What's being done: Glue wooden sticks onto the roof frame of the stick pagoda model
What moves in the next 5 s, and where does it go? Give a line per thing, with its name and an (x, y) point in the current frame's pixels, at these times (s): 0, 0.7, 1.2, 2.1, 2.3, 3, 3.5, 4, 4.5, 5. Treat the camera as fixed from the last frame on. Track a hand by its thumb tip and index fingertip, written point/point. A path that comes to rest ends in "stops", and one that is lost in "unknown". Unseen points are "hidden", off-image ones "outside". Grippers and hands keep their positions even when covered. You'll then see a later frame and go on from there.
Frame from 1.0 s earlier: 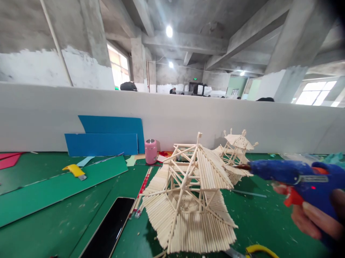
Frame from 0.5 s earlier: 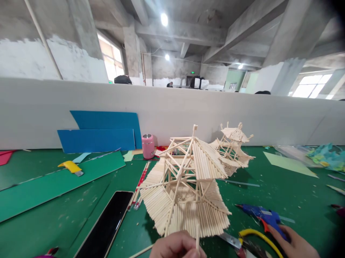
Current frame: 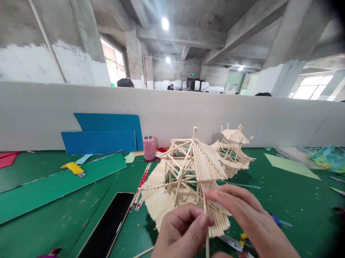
short wooden stick: (206, 224) (203, 175) (199, 169) (198, 172) (197, 171) (196, 171) stops
left hand: (210, 213)/(212, 225) (194, 192)/(197, 192) (189, 188)/(190, 183) (197, 183)/(195, 184) (201, 182)/(196, 182) (199, 178)/(197, 180) (199, 178)/(198, 181) (199, 179)/(197, 181) (199, 180)/(197, 180) (202, 178)/(195, 176)
right hand: (216, 253)/(212, 199) (203, 189)/(207, 149) (199, 179)/(196, 141) (211, 163)/(200, 138) (212, 163)/(200, 139) (210, 164)/(199, 140) (209, 164)/(197, 140) (211, 162)/(199, 140) (214, 158)/(207, 135) (215, 158)/(208, 134)

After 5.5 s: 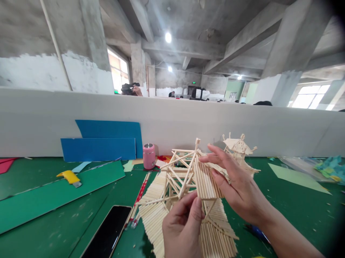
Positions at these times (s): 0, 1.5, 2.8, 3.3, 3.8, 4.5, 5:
right hand: (216, 173)/(208, 147) (211, 175)/(198, 148) (258, 240)/(260, 229) unknown

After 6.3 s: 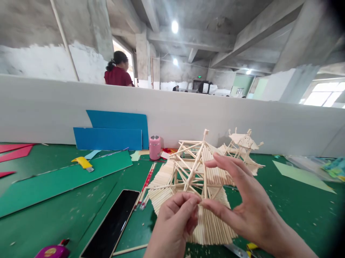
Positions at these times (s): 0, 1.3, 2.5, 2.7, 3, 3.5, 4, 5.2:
short wooden stick: (205, 183) (202, 169) stops
left hand: (199, 196)/(199, 201) (199, 179)/(206, 184) (195, 179)/(208, 188) (195, 179)/(207, 183) (198, 177)/(207, 182) (203, 178)/(206, 191) (203, 176)/(201, 190) (204, 176)/(200, 191)
right hand: (208, 197)/(213, 157) (209, 182)/(207, 146) (205, 180)/(204, 144) (206, 180)/(205, 145) (206, 181)/(205, 147) (208, 182)/(206, 146) (208, 181)/(205, 147) (209, 184)/(213, 151)

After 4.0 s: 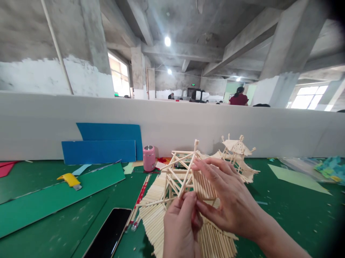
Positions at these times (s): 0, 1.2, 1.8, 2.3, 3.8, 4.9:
left hand: (195, 191)/(193, 207) (195, 191)/(192, 209) (194, 191)/(193, 206) (193, 190)/(193, 206) (198, 191)/(194, 191) (198, 189)/(194, 190)
right hand: (199, 197)/(194, 161) (202, 200)/(202, 165) (201, 198)/(203, 159) (200, 197)/(203, 160) (203, 209)/(196, 166) (205, 206)/(204, 163)

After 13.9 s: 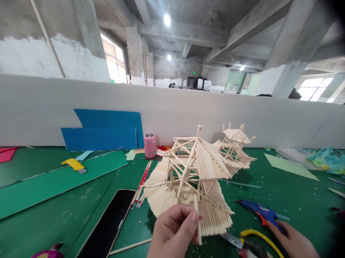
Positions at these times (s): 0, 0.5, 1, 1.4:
short wooden stick: (197, 217) (204, 216) (204, 197) (197, 168)
left hand: (202, 212)/(200, 224) (207, 209)/(205, 220) (201, 197)/(203, 201) (193, 186)/(197, 182)
right hand: (268, 219)/(273, 224) (208, 247)/(207, 189) (209, 212)/(213, 165) (202, 179)/(201, 138)

